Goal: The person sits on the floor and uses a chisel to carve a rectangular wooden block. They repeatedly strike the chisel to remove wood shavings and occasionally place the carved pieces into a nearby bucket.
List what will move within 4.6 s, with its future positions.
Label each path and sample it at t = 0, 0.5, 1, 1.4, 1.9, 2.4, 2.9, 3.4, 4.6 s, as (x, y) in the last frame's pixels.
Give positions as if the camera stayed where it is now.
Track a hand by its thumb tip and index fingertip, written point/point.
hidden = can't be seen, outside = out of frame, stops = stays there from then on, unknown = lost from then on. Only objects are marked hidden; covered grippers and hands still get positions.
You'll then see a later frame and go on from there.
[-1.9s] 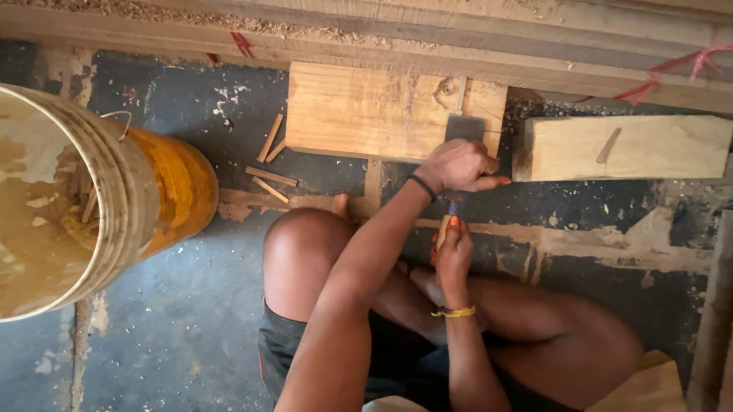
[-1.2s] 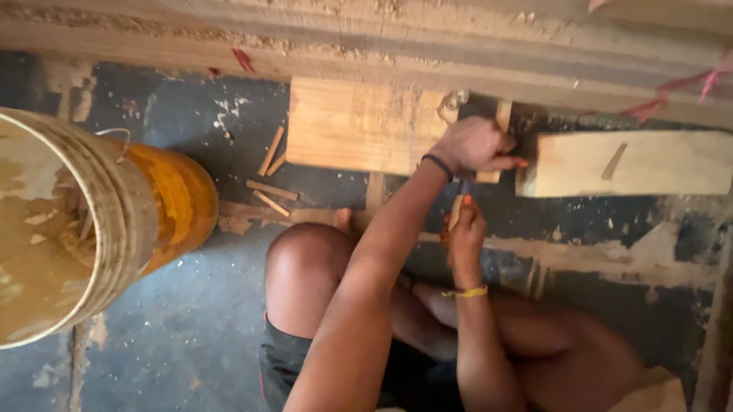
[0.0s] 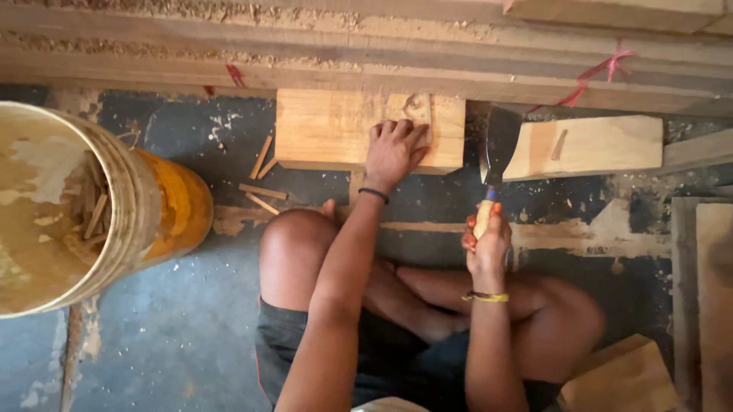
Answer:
wide-blade chisel with wooden handle: (493, 177) (475, 193) (474, 196) (466, 199) (447, 202) (448, 200) (447, 201) (446, 200) (437, 190)
left hand: (428, 149)/(427, 125) (430, 155)/(426, 132) (428, 148)/(415, 127) (446, 153)/(426, 108) (488, 198)/(467, 190) (485, 193)/(462, 189) (485, 194)/(461, 190) (482, 189)/(456, 187) (473, 179)/(452, 175)
right hand: (501, 206)/(480, 207) (483, 220)/(467, 223) (482, 222)/(466, 227) (474, 227)/(462, 230) (460, 230)/(449, 236) (461, 229)/(449, 235) (460, 230)/(448, 236) (459, 229)/(447, 236) (439, 218)/(429, 227)

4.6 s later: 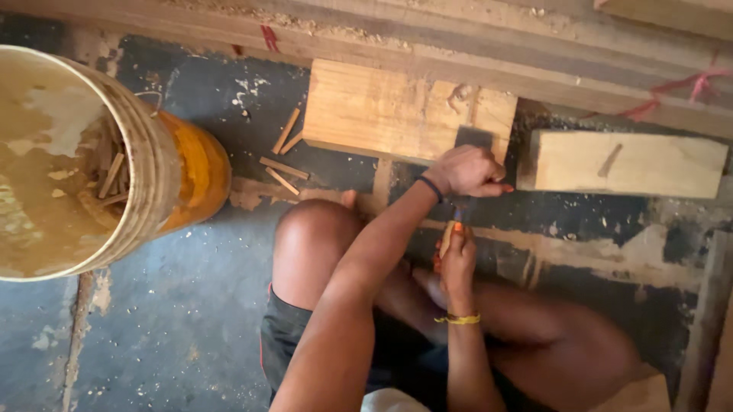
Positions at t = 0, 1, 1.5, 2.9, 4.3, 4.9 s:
wide-blade chisel with wooden handle: (464, 195) (492, 162) (487, 207) (475, 206) (471, 192) (470, 178)
left hand: (508, 192)/(484, 182) (547, 171)/(524, 160) (536, 217)/(508, 207) (526, 198)/(502, 202) (519, 188)/(491, 184) (518, 174)/(490, 172)
right hand: (460, 225)/(447, 231) (497, 199)/(474, 200) (494, 239)/(480, 244) (478, 237)/(466, 244) (469, 223)/(457, 225) (469, 208)/(457, 215)

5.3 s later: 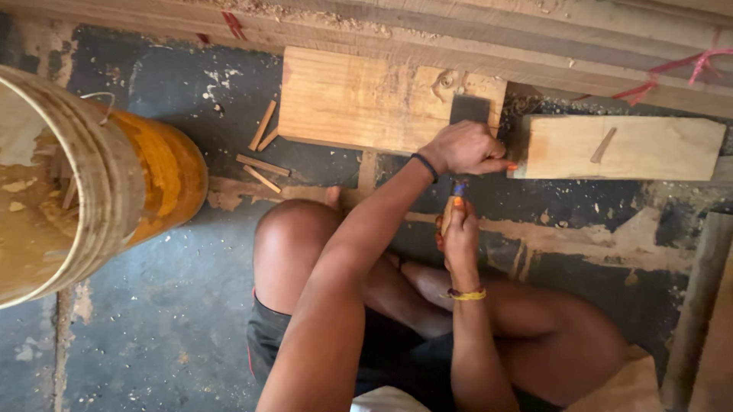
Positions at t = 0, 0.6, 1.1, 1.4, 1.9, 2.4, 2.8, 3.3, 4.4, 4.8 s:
wide-blade chisel with wooden handle: (462, 169) (463, 157) (468, 153) (523, 177) (492, 197) (485, 197) (470, 199) (461, 199) (456, 183) (463, 157)
thin wooden strip: (462, 84) (462, 84) (462, 84) (464, 110) (455, 106) (454, 106) (460, 100) stops
left hand: (510, 166)/(479, 163) (515, 154)/(490, 152) (511, 155)/(498, 142) (458, 138)/(455, 106) (449, 140)/(445, 117) (453, 146)/(448, 96) (513, 214)/(508, 181) (507, 202)/(482, 191) (500, 180)/(481, 169) (507, 154)/(488, 142)
right hand: (460, 200)/(448, 202) (461, 185)/(448, 194) (476, 182)/(456, 186) (523, 209)/(499, 207) (493, 230)/(475, 234) (486, 232)/(471, 231) (474, 232)/(460, 236) (468, 231)/(453, 237) (456, 211)/(444, 219) (462, 191)/(449, 196)

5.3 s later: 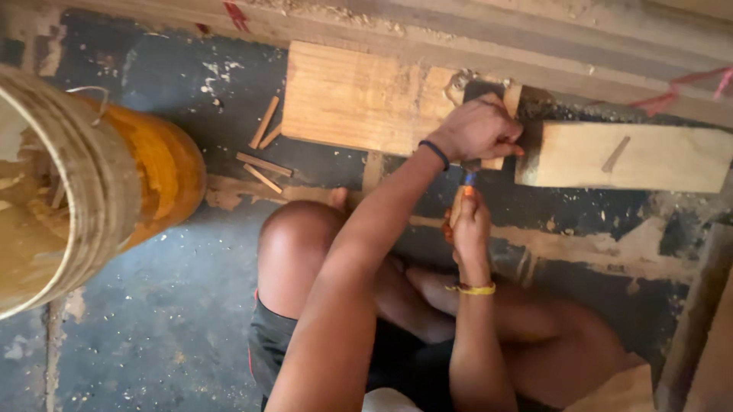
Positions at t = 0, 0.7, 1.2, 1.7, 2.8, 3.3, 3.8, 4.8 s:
wide-blade chisel with wooden handle: (472, 158) (493, 168) (487, 211) (482, 215) (462, 209) (462, 200) (463, 184) (466, 158)
left hand: (521, 155)/(498, 141) (544, 171)/(535, 160) (531, 225)/(516, 209) (522, 226)/(506, 216) (513, 206)/(483, 202) (513, 199)/(482, 196) (516, 180)/(492, 180) (519, 164)/(507, 156)
right hand: (470, 191)/(457, 192) (500, 201)/(473, 203) (495, 242)/(479, 246) (490, 247)/(474, 252) (461, 239)/(448, 240) (458, 232)/(446, 237) (460, 215)/(446, 225) (473, 187)/(451, 192)

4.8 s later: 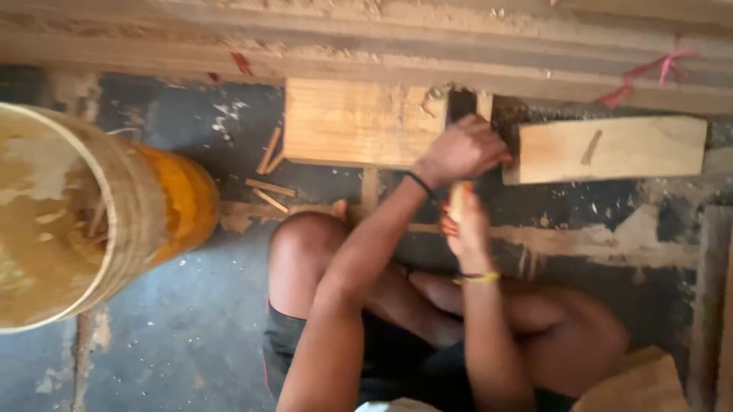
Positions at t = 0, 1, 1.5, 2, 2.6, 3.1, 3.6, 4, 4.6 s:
wide-blade chisel with wooden handle: (462, 160) (511, 179) (457, 140) (561, 170) (594, 188) (572, 180) (698, 246) (712, 250) (707, 244)
thin wooden strip: hidden (435, 116) (417, 100) (432, 111) (433, 110) (434, 109) (567, 153) (576, 136) (585, 127)
left hand: (507, 159)/(497, 153) (433, 139)/(419, 142) (419, 130)/(403, 137) (433, 135)/(417, 139) (434, 135)/(417, 139) (436, 137)/(420, 140) (562, 174)/(548, 171) (576, 165)/(559, 156) (572, 183)/(567, 163)
right hand: (471, 189)/(451, 195) (497, 207)/(492, 215) (461, 175)/(473, 176) (554, 195)/(563, 202) (578, 215)/(590, 225) (561, 211)/(567, 217) (666, 275)/(651, 268) (679, 276)/(660, 270) (671, 261)/(654, 254)

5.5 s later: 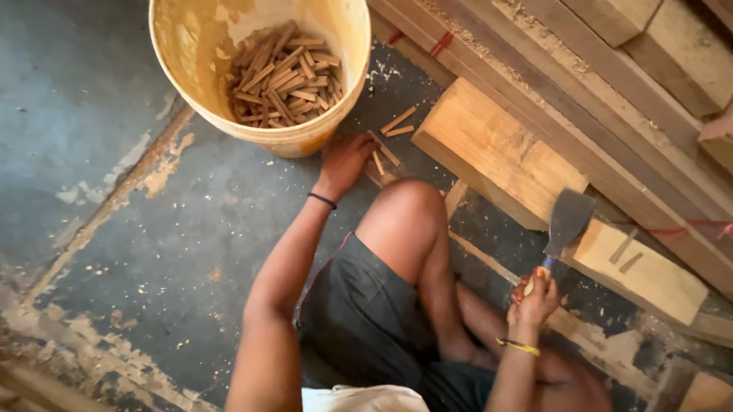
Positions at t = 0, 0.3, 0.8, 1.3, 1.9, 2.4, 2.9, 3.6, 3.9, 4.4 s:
wide-blade chisel with wooden handle: (554, 250) (548, 253) (553, 251) (545, 257) (540, 268) stops
thin pale wooden strip: (378, 162) (378, 162) (391, 159) (393, 170) (487, 177) (559, 182) (571, 187) stops
left hand: (368, 156)/(376, 146) (367, 159)/(378, 149) (382, 157)/(378, 142) (391, 184)/(384, 173) (551, 206)/(540, 197) (562, 192)/(544, 186) (571, 185)/(559, 176) (586, 279)/(568, 266) (584, 275)/(564, 264) (583, 273)/(565, 262)
right hand: (541, 270)/(537, 274) (535, 272)/(529, 275) (543, 271)/(533, 271) (532, 276)/(523, 276) (525, 287)/(515, 293) (521, 282)/(513, 286) (534, 292)/(519, 294) (534, 297)/(513, 294) stops

